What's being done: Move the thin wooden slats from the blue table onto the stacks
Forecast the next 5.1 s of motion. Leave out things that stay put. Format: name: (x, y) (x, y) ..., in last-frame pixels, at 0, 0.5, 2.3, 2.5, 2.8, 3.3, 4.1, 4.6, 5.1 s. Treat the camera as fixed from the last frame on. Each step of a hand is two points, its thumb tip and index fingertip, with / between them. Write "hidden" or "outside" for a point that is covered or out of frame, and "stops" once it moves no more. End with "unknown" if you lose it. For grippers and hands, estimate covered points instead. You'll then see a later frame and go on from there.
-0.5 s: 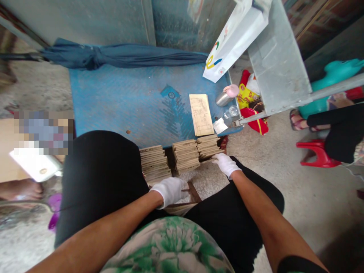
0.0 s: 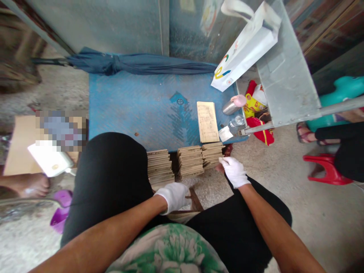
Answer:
thin wooden slat: (208, 121) (208, 121) (201, 146) (187, 164) (186, 173) (209, 184) (212, 189) (215, 171) (213, 169)
left hand: (189, 202)/(182, 198) (188, 203)/(183, 198) (190, 156)/(194, 162) (184, 155)/(190, 162) (185, 166)/(190, 163) (201, 194)/(195, 196) (190, 203)/(183, 201) (190, 201)/(184, 200) (189, 202)/(182, 198)
right hand: (221, 159)/(220, 161) (206, 137)/(219, 130) (203, 171)/(207, 153) (188, 198)/(205, 165) (189, 198)/(205, 169) (216, 186)/(218, 162) (230, 193)/(225, 186) (217, 174)/(215, 170) (216, 171)/(215, 167)

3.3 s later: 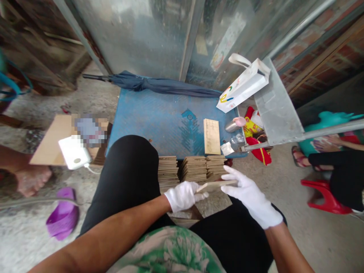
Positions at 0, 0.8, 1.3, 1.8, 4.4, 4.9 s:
thin wooden slat: (216, 185) (216, 196) (217, 181) (215, 181) hidden hidden
left hand: (208, 194)/(201, 198) (195, 207)/(188, 206) (195, 205)/(189, 204) (194, 205)/(187, 203) unknown
right hand: (222, 186)/(224, 168) (232, 201)/(227, 194) (220, 185)/(218, 181) (219, 182)/(217, 179) (201, 147)/(220, 141) (204, 146)/(221, 139)

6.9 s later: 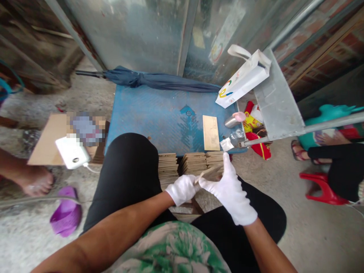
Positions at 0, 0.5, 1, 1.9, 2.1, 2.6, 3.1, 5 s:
thin wooden slat: (210, 174) (208, 190) (209, 201) (213, 179) (212, 177) hidden hidden hidden
right hand: (200, 179)/(226, 154) (210, 197)/(217, 178) (228, 203)/(215, 197) (218, 179)/(219, 179) (220, 177)/(220, 179) (221, 159)/(223, 157) (204, 148)/(221, 138) (212, 150)/(218, 145)

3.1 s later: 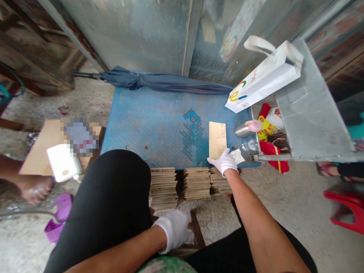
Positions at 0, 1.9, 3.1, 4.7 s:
thin wooden slat: (218, 140) (220, 148) (216, 201) (241, 233)
left hand: (191, 236)/(184, 229) (221, 155)/(223, 159) (190, 233)/(190, 219) (198, 252)/(206, 211)
right hand: (209, 160)/(230, 149) (219, 166)/(227, 159) (288, 252)/(281, 190) outside

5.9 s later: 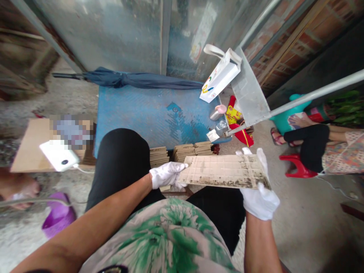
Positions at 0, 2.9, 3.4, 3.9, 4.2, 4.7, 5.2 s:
thin wooden slat: (222, 171) (216, 138) (197, 116) (196, 124) (194, 125) (193, 127) (192, 127)
left hand: (187, 167)/(191, 171) (186, 124)/(183, 127) (182, 120)/(177, 122) (178, 112)/(174, 113) (177, 112)/(173, 114) stops
right hand: (255, 181)/(261, 155) (211, 134)/(217, 128) (189, 111)/(197, 109) (187, 122)/(203, 117) (185, 124)/(202, 117) (184, 125)/(202, 118) (185, 123)/(196, 120)

